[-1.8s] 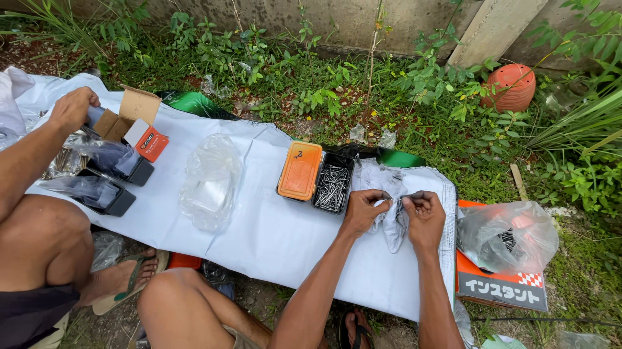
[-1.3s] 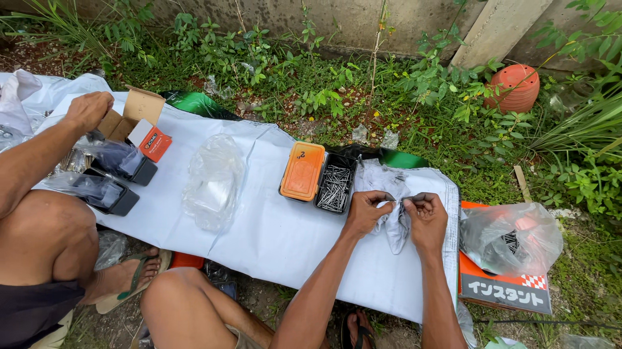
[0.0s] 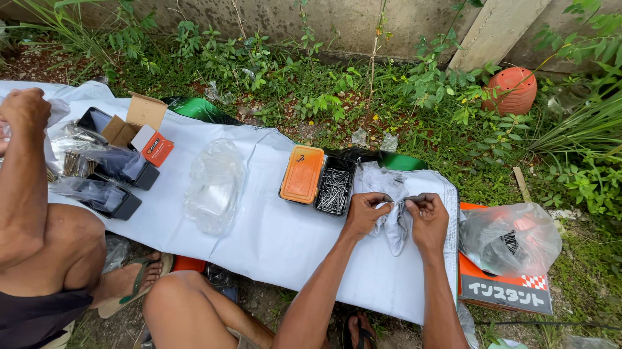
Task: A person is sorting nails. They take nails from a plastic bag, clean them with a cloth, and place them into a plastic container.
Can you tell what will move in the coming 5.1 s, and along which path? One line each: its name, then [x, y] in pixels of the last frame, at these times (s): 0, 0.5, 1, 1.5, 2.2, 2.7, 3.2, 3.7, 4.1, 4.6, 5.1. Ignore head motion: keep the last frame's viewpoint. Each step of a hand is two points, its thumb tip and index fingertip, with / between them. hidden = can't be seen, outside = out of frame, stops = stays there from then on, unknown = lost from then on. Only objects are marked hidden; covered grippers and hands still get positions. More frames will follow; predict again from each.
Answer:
stained white cloth: [389, 205] [389, 205] [389, 204] [388, 204] [390, 204] [388, 204] [388, 203] [392, 192] [386, 201] stops
metal nail: [398, 201] [400, 200] [398, 199] [399, 200] [401, 200] [400, 199] [418, 197] [353, 186] hidden hidden hidden
left hand: [394, 206]/[392, 198] [395, 206]/[394, 198] [395, 206]/[392, 198] [394, 205]/[392, 198] [394, 206]/[393, 199] [395, 206]/[392, 199] [393, 205]/[390, 198] [393, 203]/[392, 197] [390, 202]/[390, 197] [390, 198]/[389, 196] [389, 193]/[389, 194]
right hand: [408, 200]/[415, 199] [409, 199]/[416, 198] [405, 200]/[411, 200] [409, 199]/[414, 198] [409, 198]/[415, 199] [409, 198]/[414, 199] [431, 195]/[439, 195] [353, 191]/[356, 184] [526, 242]/[529, 243] [497, 245]/[500, 241] [493, 239]/[492, 242]

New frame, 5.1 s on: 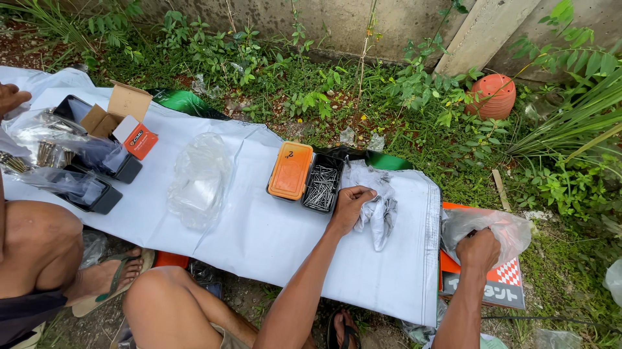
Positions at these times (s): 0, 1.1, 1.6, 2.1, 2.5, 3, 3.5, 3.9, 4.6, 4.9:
metal nail: hidden [513, 235] [405, 200] [385, 196] [388, 196] [388, 196] [386, 198] [389, 198] [392, 197] [385, 199]
left hand: [376, 192]/[377, 193] [375, 193]/[375, 193] [376, 192]/[376, 193] [381, 197]/[379, 193] [382, 201]/[378, 194] [383, 202]/[379, 196] [382, 203]/[379, 196] [383, 203]/[381, 197] [379, 197]/[379, 193] [376, 193]/[377, 196]
right hand: [474, 238]/[473, 240] [512, 244]/[525, 233] [418, 199]/[418, 188] [389, 199]/[393, 190] [396, 196]/[401, 189] [398, 195]/[405, 191] [391, 197]/[397, 193] [392, 197]/[400, 192] [404, 196]/[412, 193] [392, 196]/[400, 195]

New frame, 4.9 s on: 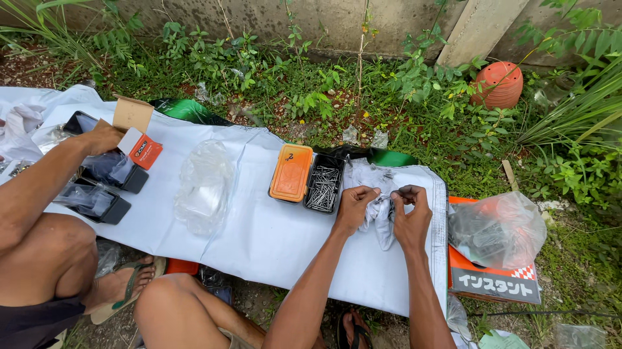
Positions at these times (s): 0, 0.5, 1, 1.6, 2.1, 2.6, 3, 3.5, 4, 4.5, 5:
metal nail: [387, 196] [389, 195] [390, 195] [387, 197] [385, 195] [392, 193] [384, 195] [391, 195] [390, 192] [389, 191] [423, 190]
left hand: [379, 190]/[380, 194] [386, 199]/[383, 193] stops
right hand: [394, 193]/[402, 191] [397, 192]/[407, 192] [398, 192]/[408, 194] [389, 196]/[396, 196] [390, 196]/[400, 194] [402, 193]/[413, 191] [388, 197]/[395, 194] [387, 203]/[397, 191] [387, 196]/[398, 184] [391, 193]/[400, 181] [435, 187]/[445, 186]

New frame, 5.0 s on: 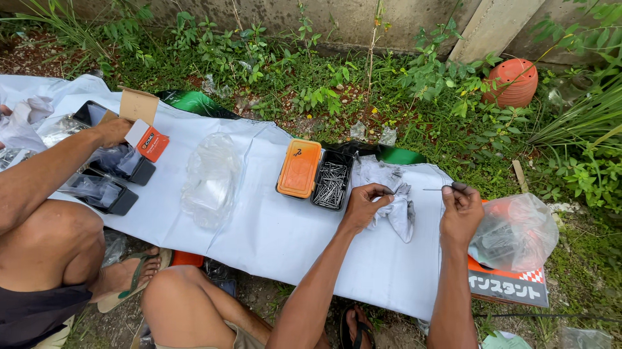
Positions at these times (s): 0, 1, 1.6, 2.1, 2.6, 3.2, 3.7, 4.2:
metal nail: hidden hidden hidden hidden hidden hidden [539, 224] [397, 197]
right hand: [446, 187]/[457, 186] [532, 229]/[538, 224] [516, 227]/[503, 216] [506, 240]/[505, 230] [497, 239]/[494, 232] [503, 233]/[500, 229] [548, 227]/[548, 221] [404, 202]/[411, 184]

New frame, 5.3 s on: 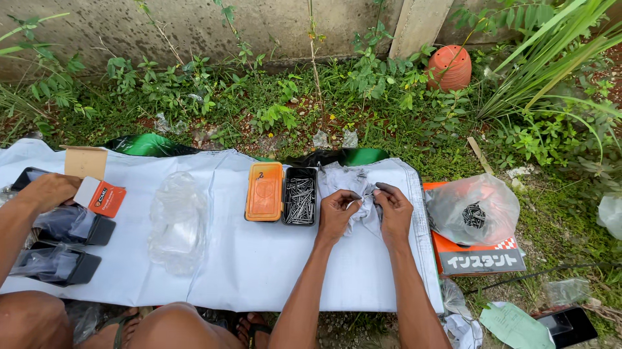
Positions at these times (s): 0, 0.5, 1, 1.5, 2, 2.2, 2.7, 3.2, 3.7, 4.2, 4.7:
right hand: [375, 190]/[378, 183] [363, 195]/[366, 190] [365, 198]/[368, 185] [373, 197]/[375, 183] [370, 197]/[375, 182] [372, 196]/[380, 181] [361, 201]/[363, 190] [368, 194]/[372, 183] [378, 193]/[387, 184] [361, 195]/[364, 190] [371, 193]/[373, 187]

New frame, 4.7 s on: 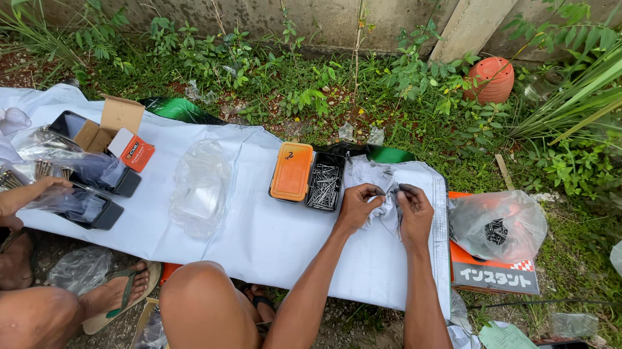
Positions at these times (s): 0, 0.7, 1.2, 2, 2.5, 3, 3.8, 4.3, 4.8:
stained white cloth: [378, 190] [379, 190] [376, 190] [373, 189] [377, 191] [376, 191] [374, 193] [355, 178] [379, 198]
metal nail: [392, 192] [393, 194] [390, 194] [384, 193] [392, 194] [389, 194] [385, 195] [341, 160] hidden
right hand: [399, 191]/[402, 185] [403, 191]/[408, 187] [398, 190]/[402, 187] [386, 189]/[386, 190] [402, 190]/[405, 185] [397, 189]/[401, 187] [387, 193]/[387, 188] [346, 166]/[347, 162] [510, 208]/[510, 210]

